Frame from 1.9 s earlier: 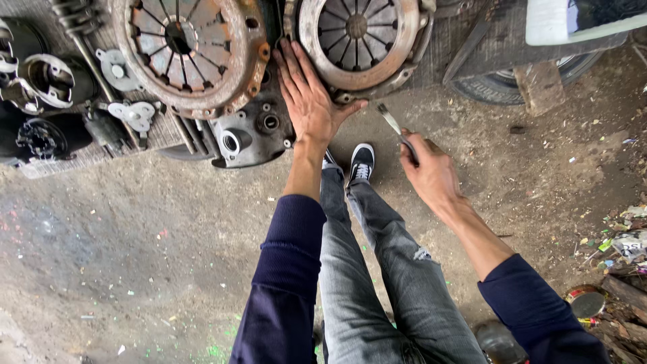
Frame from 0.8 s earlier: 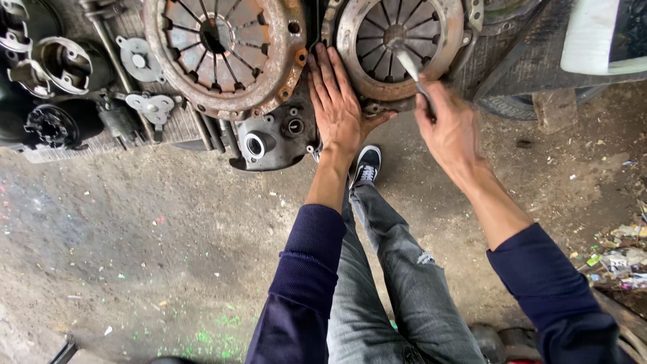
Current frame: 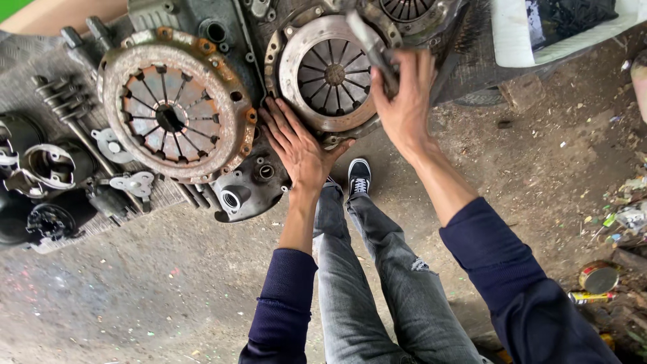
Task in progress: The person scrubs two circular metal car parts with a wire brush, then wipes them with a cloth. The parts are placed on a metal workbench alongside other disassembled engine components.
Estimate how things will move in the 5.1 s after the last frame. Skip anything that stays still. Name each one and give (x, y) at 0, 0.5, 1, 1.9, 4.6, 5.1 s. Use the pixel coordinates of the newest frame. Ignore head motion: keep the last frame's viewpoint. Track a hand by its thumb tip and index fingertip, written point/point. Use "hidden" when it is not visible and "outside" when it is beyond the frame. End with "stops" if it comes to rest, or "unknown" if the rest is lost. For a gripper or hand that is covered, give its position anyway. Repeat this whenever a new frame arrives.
small paintbrush: (372, 49) (457, 16) (441, 47) hidden (416, 68) (416, 68)
wooden-handled wire brush: (451, 59) (451, 59) (451, 59) (378, 35) hidden hidden
right hand: (375, 71)/(393, 57) (446, 24)/(470, 20) (421, 91)/(445, 76) (397, 69)/(410, 33) unknown

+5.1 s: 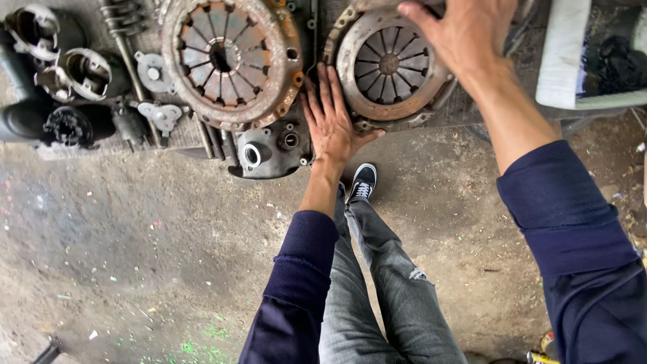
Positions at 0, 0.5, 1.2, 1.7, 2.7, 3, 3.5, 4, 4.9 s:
wooden-handled wire brush: hidden hidden (442, 112) (448, 99) (413, 134) (414, 122) (415, 160) (413, 158) (410, 137)
left hand: (383, 140)/(324, 71) (383, 141)/(325, 69) (384, 136)/(325, 65) (384, 136)/(326, 66) (366, 137)/(327, 65) (364, 137)/(325, 63) (361, 133)/(320, 57) (358, 134)/(314, 57) (351, 127)/(317, 61)

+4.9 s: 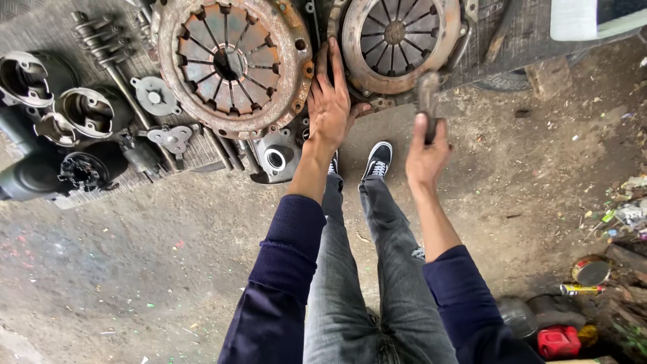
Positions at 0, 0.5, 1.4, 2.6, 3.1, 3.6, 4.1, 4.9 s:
wooden-handled wire brush: (429, 104) (417, 108) (452, 97) (442, 88) (444, 89) (368, 95) (377, 63) (380, 40)
left hand: (366, 106)/(325, 43) (371, 111)/(327, 44) (377, 122)/(329, 45) (372, 125)/(320, 47) (375, 128)/(322, 58) (407, 111)/(384, 114) (411, 97)/(400, 110) (416, 96)/(391, 105)
right hand: (403, 124)/(410, 130) (412, 119)/(417, 123) (422, 120)/(424, 127) (408, 114)/(416, 121) (428, 106)/(443, 111) (384, 89)/(401, 68) (396, 40)/(427, 28) (393, 40)/(427, 30)

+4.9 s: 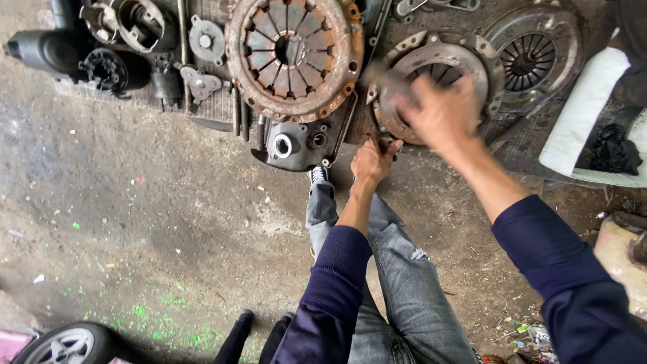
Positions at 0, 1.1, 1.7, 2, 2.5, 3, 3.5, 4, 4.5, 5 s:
wooden-handled wire brush: (394, 89) (444, 40) (466, 31) (452, 48) (491, 114) (499, 90) (498, 110) (488, 127) (479, 135) (454, 143)
right hand: (404, 94)/(432, 98) (416, 75)/(433, 84) (430, 60)/(443, 77) (437, 69)/(455, 81) (481, 119)/(485, 130) (485, 109)/(486, 124) (481, 125)/(482, 139) (473, 135)/(472, 152) (465, 145)/(467, 160) (446, 156)/(455, 171)

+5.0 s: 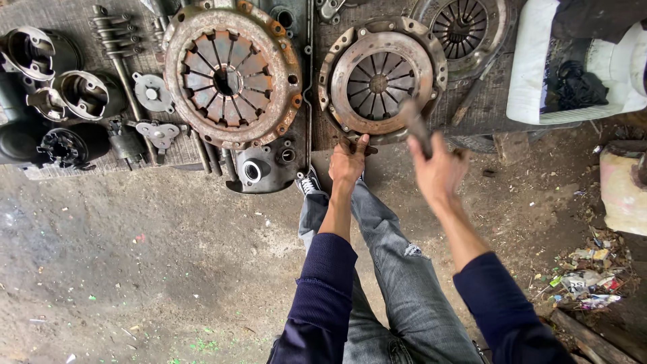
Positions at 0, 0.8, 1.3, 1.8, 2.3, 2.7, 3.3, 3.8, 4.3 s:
wooden-handled wire brush: (417, 125) (445, 84) (467, 113) (495, 49) (493, 65) (501, 98) stops
dark cloth: (596, 18) (596, 18) (596, 18) (596, 18) (596, 18) (596, 18) outside outside outside
left hand: (369, 137)/(359, 147) (367, 135)/(359, 148) (365, 132)/(342, 145) (364, 137)/(352, 134) (464, 110)/(477, 66) (464, 92)/(462, 53) (601, 16)/outside outside outside
right hand: (413, 139)/(427, 151) (437, 105)/(445, 117) (449, 132)/(463, 128) (474, 90)/(492, 80) (476, 88)/(500, 69) outside outside outside outside

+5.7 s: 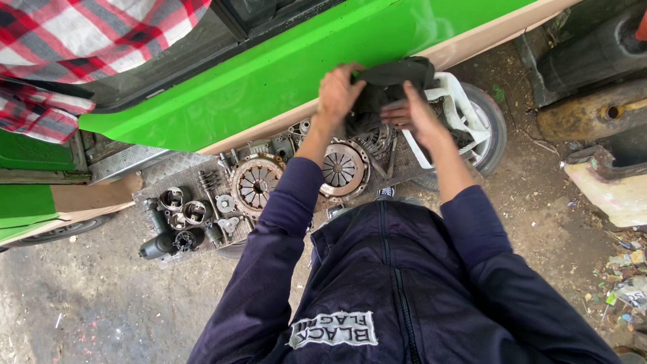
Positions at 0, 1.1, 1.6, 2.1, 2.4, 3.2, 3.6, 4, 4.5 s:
dark cloth: (389, 89) (384, 91) (379, 89) (392, 94) (405, 89) (375, 99) (378, 100) (376, 108) (385, 104)
left hand: (364, 83)/(362, 68) (349, 118)/(350, 121) (358, 128)/(347, 115) (375, 88)/(363, 78) (368, 93)/(361, 82) (371, 81)/(369, 78) (336, 109)/(333, 103) (321, 174)/(317, 183) (326, 169)/(317, 179)
right hand: (409, 82)/(394, 102) (402, 107)/(392, 112) (390, 112)/(377, 117) (432, 73)/(427, 91) (478, 30)/(467, 44) (382, 108)/(379, 90) (387, 113)/(381, 122) (398, 135)/(398, 132) (431, 125)/(426, 129)

